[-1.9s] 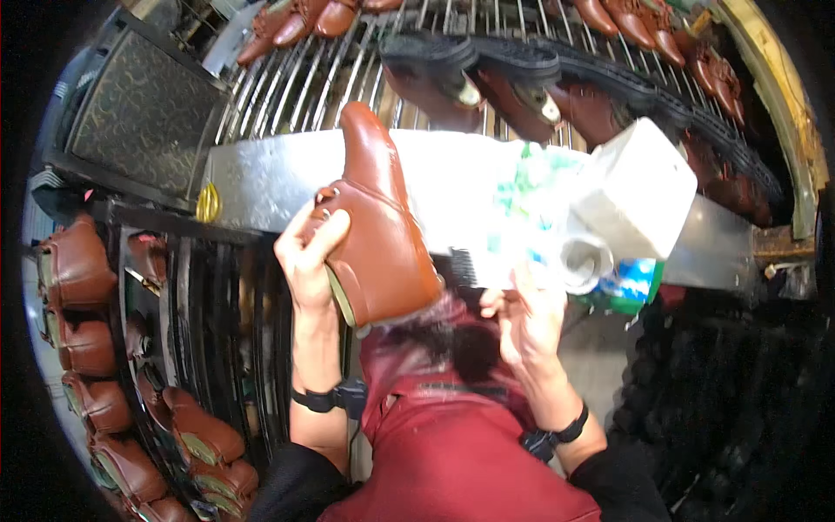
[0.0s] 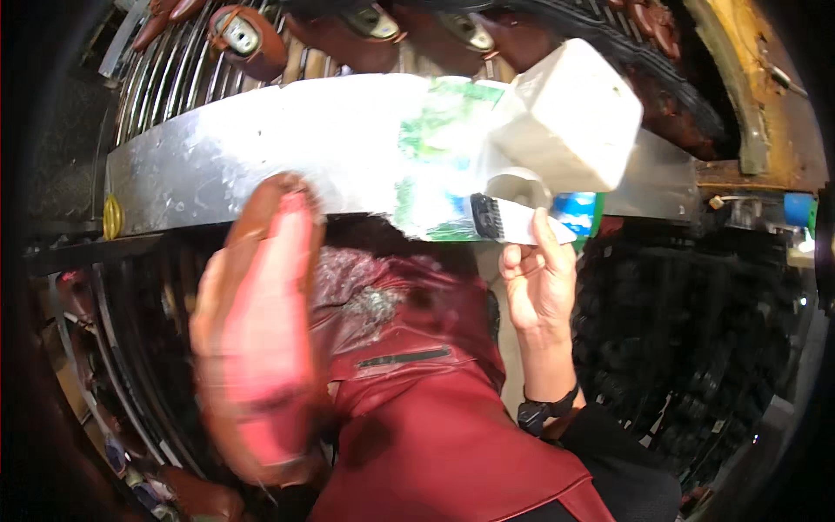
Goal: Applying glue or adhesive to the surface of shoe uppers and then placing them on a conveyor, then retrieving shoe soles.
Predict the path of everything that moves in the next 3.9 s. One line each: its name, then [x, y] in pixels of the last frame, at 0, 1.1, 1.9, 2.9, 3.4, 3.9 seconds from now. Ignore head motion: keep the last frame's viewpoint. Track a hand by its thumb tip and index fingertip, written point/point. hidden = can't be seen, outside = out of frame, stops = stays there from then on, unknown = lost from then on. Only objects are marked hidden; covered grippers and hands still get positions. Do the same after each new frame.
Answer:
white glue brush with black bristles: [517, 222] [402, 378] [439, 345] [535, 216] [459, 304] [435, 363]
brown leather shoe upper: [265, 333] [325, 261] [337, 226] [355, 266] [362, 284] [337, 272]
left hand: [271, 274]/[252, 255] [319, 249]/[305, 229] [326, 217]/[295, 149] [324, 306]/[313, 249] [307, 296]/[335, 242] [286, 247]/[307, 222]
right hand: [545, 210]/[524, 216] [405, 390]/[398, 373] [436, 380]/[429, 334] [565, 204]/[541, 211] [477, 300]/[468, 297] [433, 369]/[434, 354]

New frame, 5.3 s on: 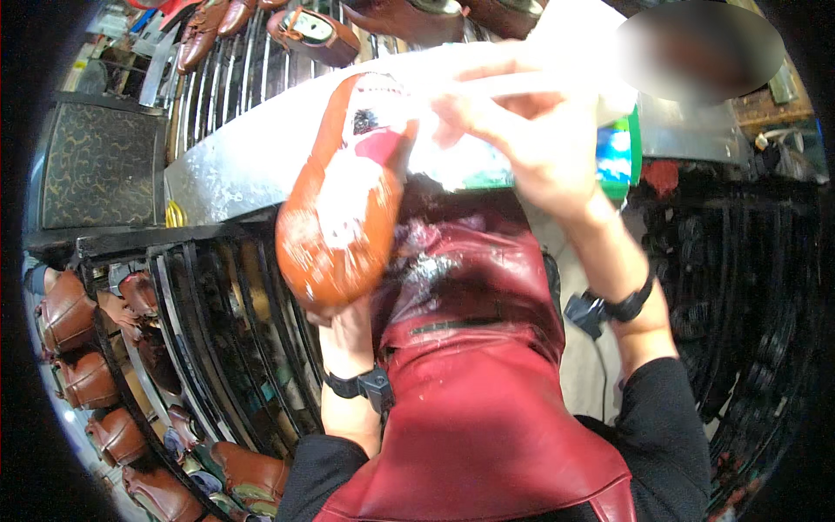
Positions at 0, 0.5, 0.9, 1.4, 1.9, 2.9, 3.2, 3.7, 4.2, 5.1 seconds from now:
white glue brush with black bristles: [437, 102] [433, 101] [486, 132] [501, 159] [573, 168] [424, 145] [433, 172] [454, 326] [463, 304] [586, 168]
brown leather shoe upper: [346, 196] [265, 86] [284, 70] [312, 34] stops
brown leather shoe upper: hidden hidden hidden [223, 455] [258, 431] [367, 228] [366, 231] [376, 243] [376, 229] [327, 157]
left hand: [344, 217]/[334, 182] [234, 82]/[241, 76] [282, 35]/[261, 45] [233, 446]/[235, 460] [267, 449]/[256, 432] [364, 239]/[356, 233] [363, 235]/[356, 226] [366, 227]/[356, 211] [361, 205]/[347, 169] [326, 224]/[291, 165]
right hand: [443, 123]/[432, 102] [446, 94]/[433, 94] [514, 123]/[503, 126] [523, 140]/[511, 135] [583, 160]/[585, 152] [418, 139]/[420, 140] [431, 167]/[431, 169] [454, 332]/[442, 316] [459, 330]/[449, 293] [584, 158]/[583, 154]

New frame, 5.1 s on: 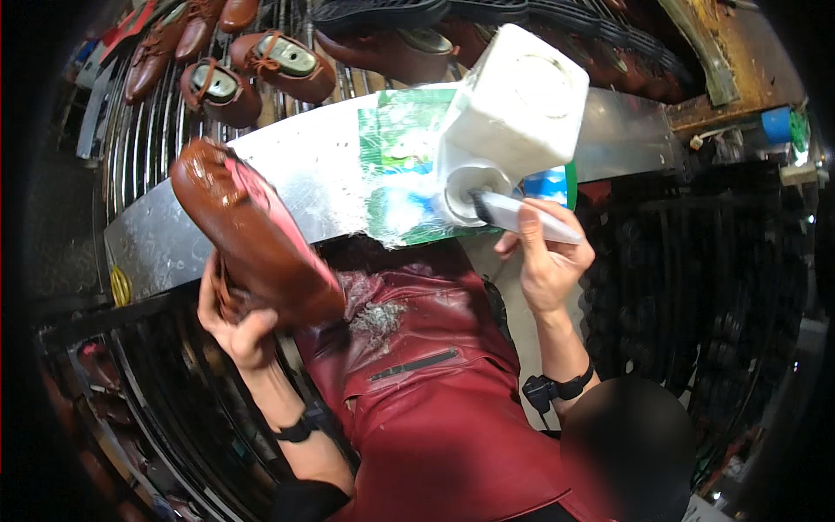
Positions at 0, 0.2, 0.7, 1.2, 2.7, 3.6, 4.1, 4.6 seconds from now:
white glue brush with black bristles: [522, 218] [497, 215] [426, 269] [429, 382] [419, 240] [414, 230] [523, 227] [459, 231]
brown leather shoe upper: [258, 241] [319, 289] [342, 312] [316, 312] [179, 137] [202, 107] stops
brown leather shoe upper: hidden hidden hidden hidden hidden outside [257, 494] [318, 319]
left hand: [268, 308]/[222, 246] [308, 341]/[277, 289] [311, 349]/[307, 294] [277, 313]/[287, 270] [163, 126]/[153, 128] outside [269, 518]/[237, 487] [305, 326]/[284, 314]
right hand: [519, 210]/[517, 203] [503, 203]/[495, 206] [448, 259]/[435, 261] [427, 392]/[419, 370] [446, 224]/[435, 232] [432, 215]/[421, 199] [522, 220]/[521, 210] [483, 210]/[465, 221]

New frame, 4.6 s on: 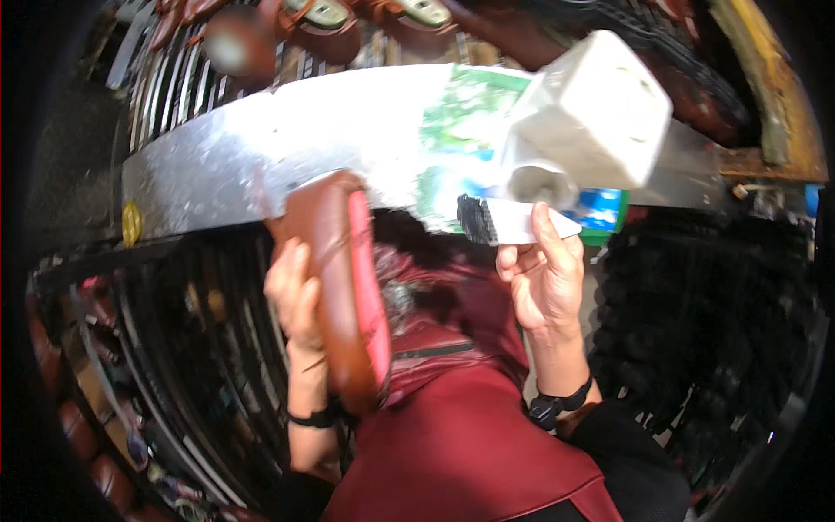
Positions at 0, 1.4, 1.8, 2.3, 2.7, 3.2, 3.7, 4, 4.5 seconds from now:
white glue brush with black bristles: [511, 222] [456, 372] [466, 376] [488, 187] [552, 213] [482, 271] [458, 370] [470, 394] [481, 364]
brown leather shoe upper: [339, 287] [359, 278] [361, 238] [307, 108] [361, 255] [377, 288] [355, 276] [344, 275] [334, 260]
left hand: [323, 292]/[303, 276] [349, 262]/[320, 228] [333, 230]/[307, 166] [310, 184]/[279, 116] [328, 296]/[321, 245] [328, 310]/[358, 251] [306, 274]/[325, 244] [286, 261]/[317, 236] [326, 269]/[322, 233]
right hand: [542, 206]/[520, 213] [462, 370]/[456, 357] [468, 417]/[465, 369] [483, 185]/[485, 175] [565, 201]/[552, 204] [513, 263]/[496, 263] [461, 367]/[460, 362] [471, 406]/[462, 375] [517, 383]/[465, 336]

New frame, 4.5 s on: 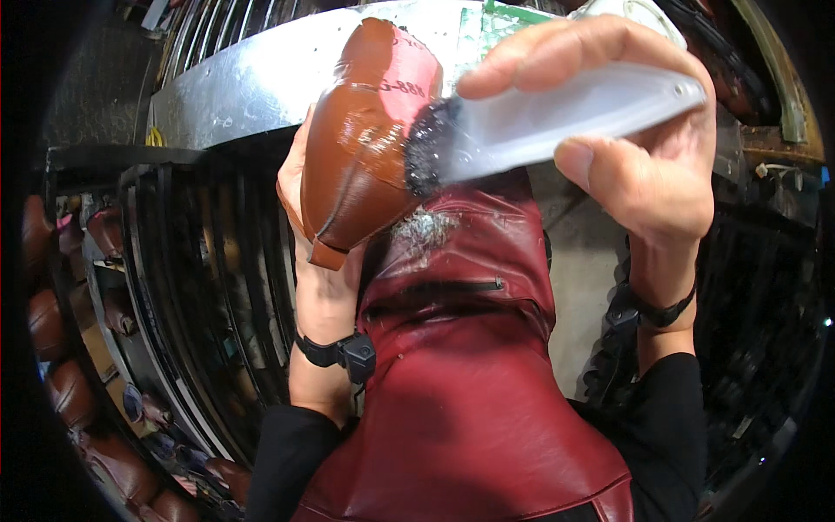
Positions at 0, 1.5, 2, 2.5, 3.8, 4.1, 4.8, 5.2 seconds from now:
white glue brush with black bristles: [548, 124] [541, 70] [518, 108] [599, 124] [461, 192] [483, 292] [533, 192] [504, 80]
brown leather shoe upper: [365, 144] outside stops
brown leather shoe upper: hidden [205, 492] [237, 495] [244, 279] [365, 156] [378, 180] [380, 130] [343, 6]
left hand: [359, 140]/[358, 109] [251, 47]/[229, 59] [240, 495]/[231, 484] [244, 337]/[227, 302] [353, 173]/[346, 157] [364, 170]/[352, 149] [348, 123]/[344, 70] [358, 92]/[321, 20]
right hand: [590, 162]/[529, 80] [579, 71]/[554, 69] [555, 94]/[534, 89] [589, 116]/[594, 110] [459, 201]/[449, 189] [488, 300]/[468, 269] [523, 243]/[516, 172] [500, 94]/[498, 72]

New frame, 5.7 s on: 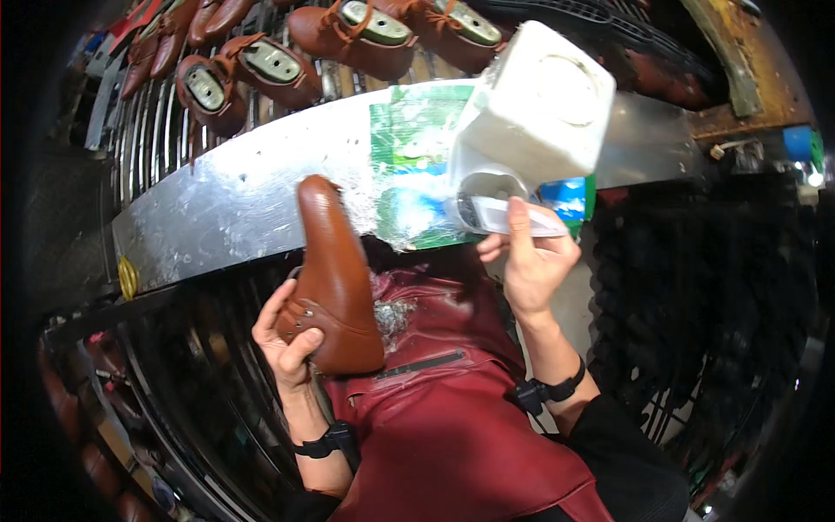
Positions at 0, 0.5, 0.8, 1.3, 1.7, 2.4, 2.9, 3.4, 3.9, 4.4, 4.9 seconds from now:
white glue brush with black bristles: [509, 217] [443, 295] [435, 407] [420, 405] [393, 420] [354, 236] [437, 221] [434, 176] [395, 271] [534, 225] [495, 224]
brown leather shoe upper: [333, 284] [349, 319] [327, 332] [297, 362] [290, 357] [305, 337] [153, 127] [159, 123] [166, 120] [174, 117] [174, 117]
brown leather shoe upper: hidden hidden hidden hidden hidden hidden hidden hidden hidden [254, 433] [314, 331]
left hand: [315, 333]/[290, 278] [315, 345]/[315, 284] [290, 316]/[295, 267] [251, 300]/[280, 274] [270, 301]/[275, 268] [294, 300]/[277, 268] [155, 117]/[146, 125] [184, 238]/[166, 245] [222, 452]/[211, 454] [248, 324]/[221, 296] [293, 311]/[270, 291]
right hand: [520, 205]/[511, 207] [465, 287]/[450, 285] [428, 409]/[421, 398] [427, 419]/[402, 391] [413, 429]/[359, 413] [389, 216]/[379, 212] [470, 200]/[448, 210] [462, 166]/[445, 166] [419, 252]/[403, 250] [537, 223]/[535, 209] [516, 213]/[501, 217]

